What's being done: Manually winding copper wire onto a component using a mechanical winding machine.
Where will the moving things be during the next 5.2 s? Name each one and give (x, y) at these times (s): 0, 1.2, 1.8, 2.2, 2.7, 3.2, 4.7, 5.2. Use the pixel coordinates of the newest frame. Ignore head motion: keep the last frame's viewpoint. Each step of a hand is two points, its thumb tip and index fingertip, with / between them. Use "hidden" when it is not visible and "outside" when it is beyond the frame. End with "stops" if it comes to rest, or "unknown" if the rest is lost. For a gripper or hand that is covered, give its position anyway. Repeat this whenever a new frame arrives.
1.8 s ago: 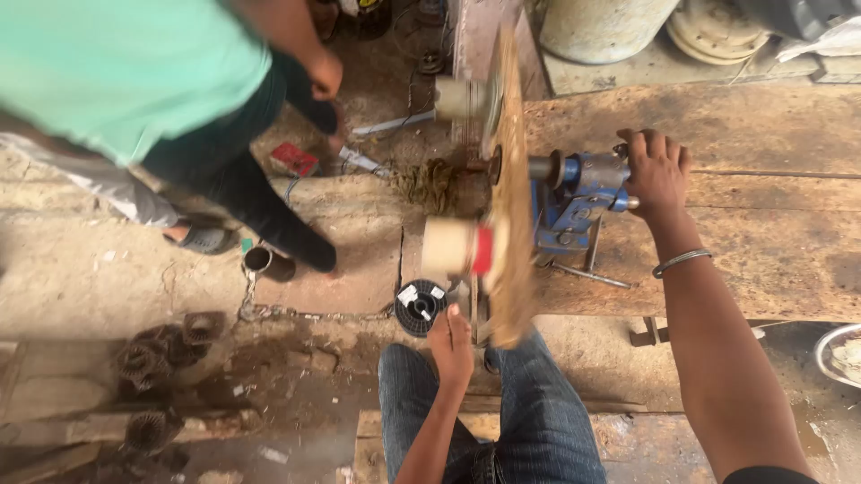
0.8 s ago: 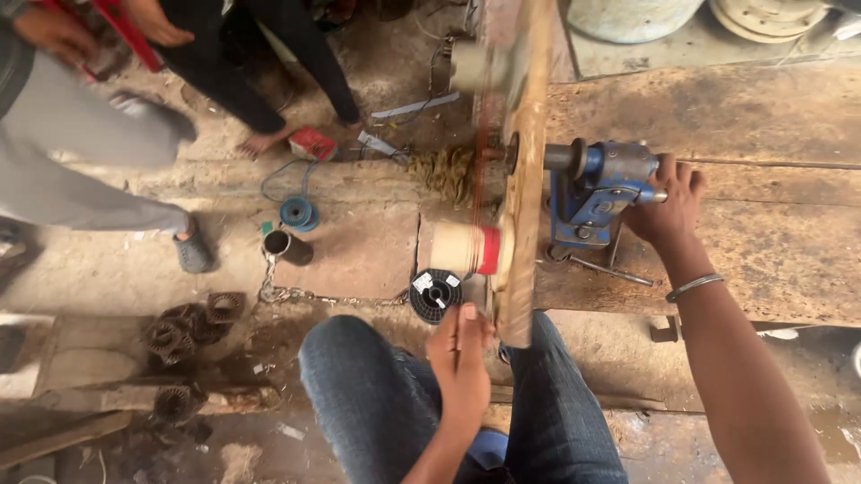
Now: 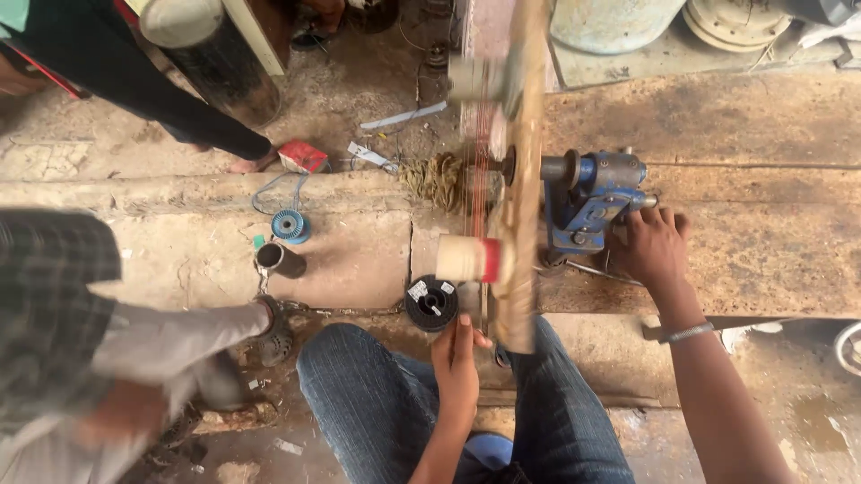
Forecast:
blue crank handle of the winding machine: (632, 215) (652, 243) (680, 204) (675, 179) (676, 161) (675, 154) (628, 212) (629, 234)
wooden winding arm with two bobbins: (519, 175) (520, 157) (524, 152) (520, 177) (517, 171) (525, 160) (526, 191) (522, 149)
copper wire: (480, 195) (477, 163) (476, 152) (475, 180) (475, 162) (481, 154) (476, 175) (476, 152)
left hand: (464, 316)/(483, 340) (469, 327)/(480, 356) (470, 332)/(476, 366) (472, 335)/(470, 369) (474, 337)/(476, 369) (461, 341)/(472, 371) (474, 341)/(480, 370) (468, 342)/(481, 366)
right hand: (605, 232)/(627, 222) (686, 244)/(688, 255) (723, 178)/(727, 185) (702, 155)/(727, 146) (703, 133)/(718, 126) (710, 114)/(715, 121) (604, 229)/(627, 228) (626, 273)/(644, 259)

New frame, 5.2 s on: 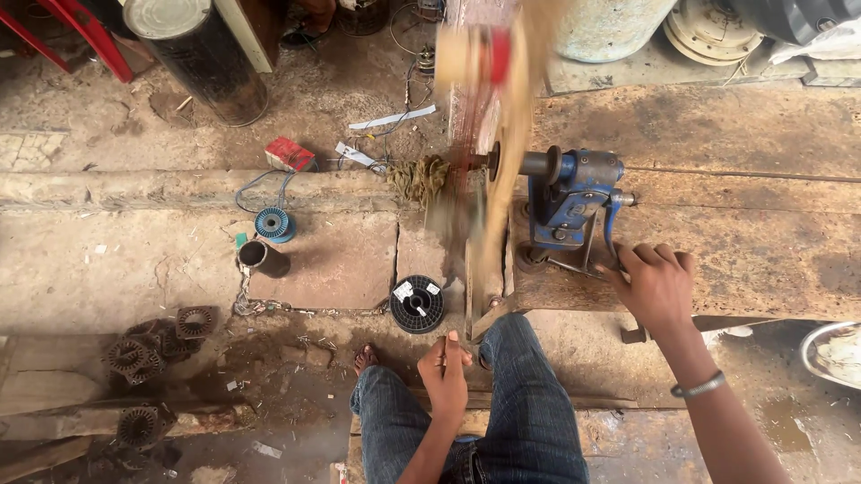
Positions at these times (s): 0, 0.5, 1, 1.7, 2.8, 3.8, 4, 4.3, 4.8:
blue crank handle of the winding machine: (609, 233) (640, 233) (656, 177) (622, 148) (624, 241) (631, 147) (618, 164) (604, 217) (630, 243)
wooden winding arm with two bobbins: (509, 148) (514, 142) (509, 194) (513, 143) (505, 190) (506, 174) (505, 160) (502, 166) (518, 172)
copper wire: (464, 148) (470, 147) (467, 180) (468, 154) (466, 175) (470, 172) (469, 157) (467, 160) (472, 165)
right hand: (606, 270)/(623, 256) (685, 221)/(673, 229) (717, 134)/(695, 141) (620, 166)/(623, 119) (638, 253)/(654, 262) (613, 147)/(649, 102) (605, 169)/(617, 132) (586, 228)/(609, 226) (645, 241)/(661, 259)

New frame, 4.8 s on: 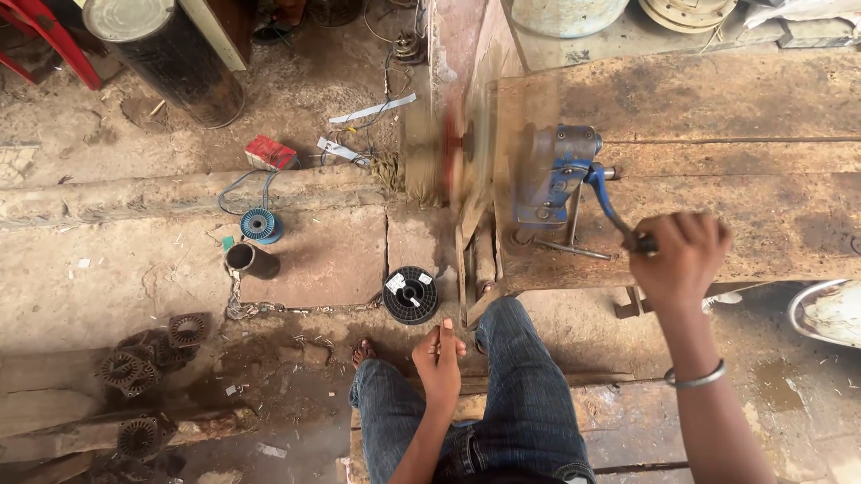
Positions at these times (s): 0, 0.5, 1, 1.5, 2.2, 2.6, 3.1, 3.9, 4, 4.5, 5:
blue crank handle of the winding machine: (613, 218) (631, 140) (603, 151) (592, 208) (636, 149) (606, 124) (590, 206) (628, 130) (621, 125) (589, 196) (618, 214)
wooden winding arm with two bobbins: (498, 155) (484, 146) (492, 145) (491, 136) (490, 171) (493, 178) (489, 135) (489, 133) (485, 147) (489, 163) (481, 161)
copper wire: (451, 151) (445, 133) (449, 145) (448, 138) (455, 169) (454, 171) (449, 136) (450, 138) (446, 132) (452, 158) (443, 153)
right hand: (628, 215)/(645, 232) (643, 105)/(678, 77) (598, 167)/(602, 121) (575, 249)/(607, 235) (663, 109)/(685, 91) (590, 139)/(607, 90) (577, 231)/(597, 219) (631, 94)/(670, 60) (617, 110)/(650, 53) (570, 207)/(593, 200) (646, 213)/(652, 228)

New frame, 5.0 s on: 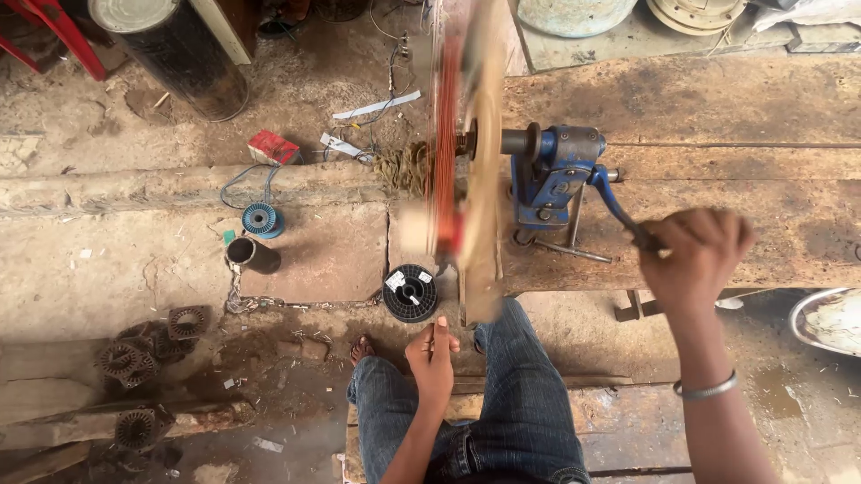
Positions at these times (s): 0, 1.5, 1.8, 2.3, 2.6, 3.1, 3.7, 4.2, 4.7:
blue crank handle of the winding machine: (620, 215) (619, 217) (640, 160) (604, 132) (587, 198) (637, 206) (610, 122) (592, 208) (641, 163)
wooden winding arm with two bobbins: (483, 159) (487, 135) (488, 133) (485, 164) (481, 164) (484, 152) (486, 155) (485, 153) (493, 155)
copper wire: (445, 151) (445, 138) (449, 132) (447, 162) (444, 161) (443, 135) (446, 140) (449, 158) (451, 148)
right hand: (649, 215)/(655, 231) (647, 216)/(656, 229) (683, 118)/(686, 121) (617, 147)/(614, 112) (568, 228)/(599, 193) (668, 198)/(663, 207) (609, 152)/(627, 90) (592, 253)/(604, 229) (675, 133)/(688, 138)

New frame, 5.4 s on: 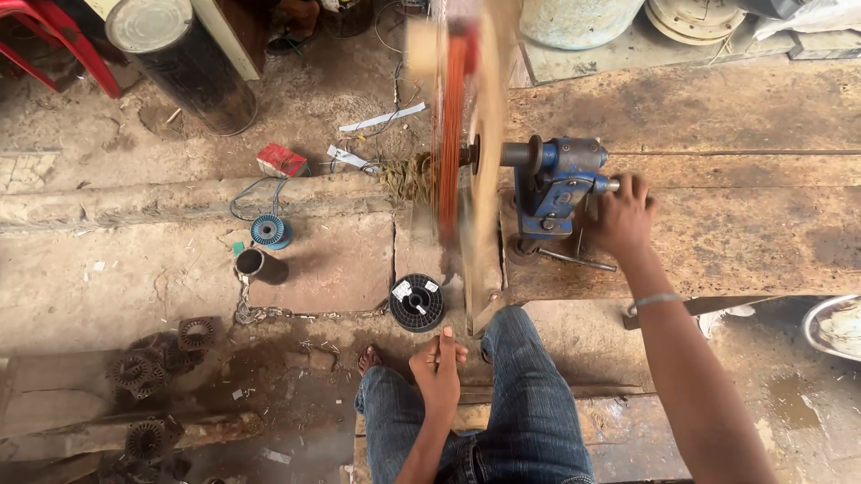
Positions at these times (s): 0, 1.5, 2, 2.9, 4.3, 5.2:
blue crank handle of the winding machine: (595, 199) (591, 208) (635, 215) (603, 186) (636, 229) (636, 229)
wooden winding arm with two bobbins: (486, 155) (495, 147) (491, 163) (494, 180) (503, 164) (520, 103)
copper wire: (451, 141) (455, 150) (452, 147) (453, 169) (457, 166) hidden
left hand: (446, 331)/(463, 350) (450, 332)/(466, 348) (451, 330)/(466, 348) (442, 324)/(448, 360) (399, 189)/(433, 140) (427, 174)/(430, 133)
right hand: (575, 218)/(602, 202) (575, 228)/(596, 209) (657, 212)/(667, 221) (594, 207)/(600, 194) (534, 175)/(537, 167) (462, 155)/(458, 129)

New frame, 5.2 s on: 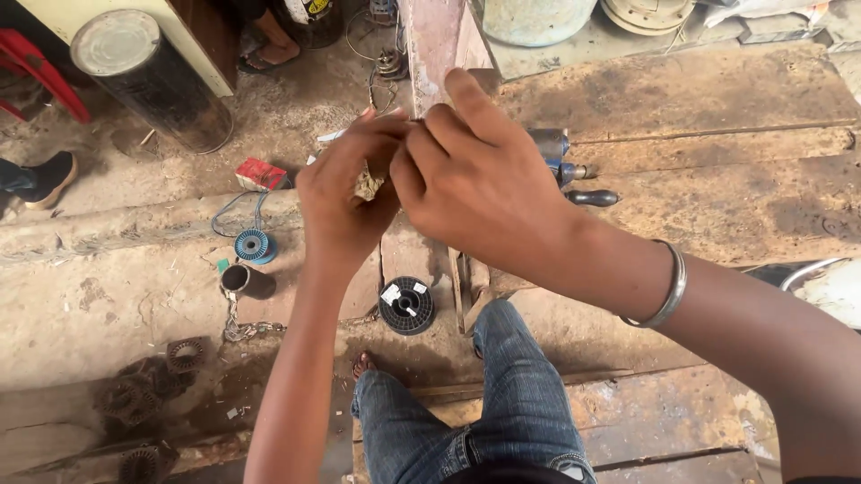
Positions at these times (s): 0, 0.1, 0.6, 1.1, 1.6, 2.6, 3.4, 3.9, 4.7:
left hand: (404, 169)/(403, 128) (402, 175)/(398, 130) (397, 165)/(403, 143) (405, 159)/(402, 139) (418, 167)/(425, 137) (390, 172)/(398, 155) (441, 251)/(449, 257) (466, 222)/(429, 243) (416, 261)/(433, 254)
right hand: (435, 147)/(429, 123) (432, 166)/(427, 147) (418, 156)/(415, 136) (419, 174)/(400, 138) (442, 182)/(448, 166) (421, 147)/(427, 150) (555, 386)/(569, 384) outside (523, 175)/(529, 176)

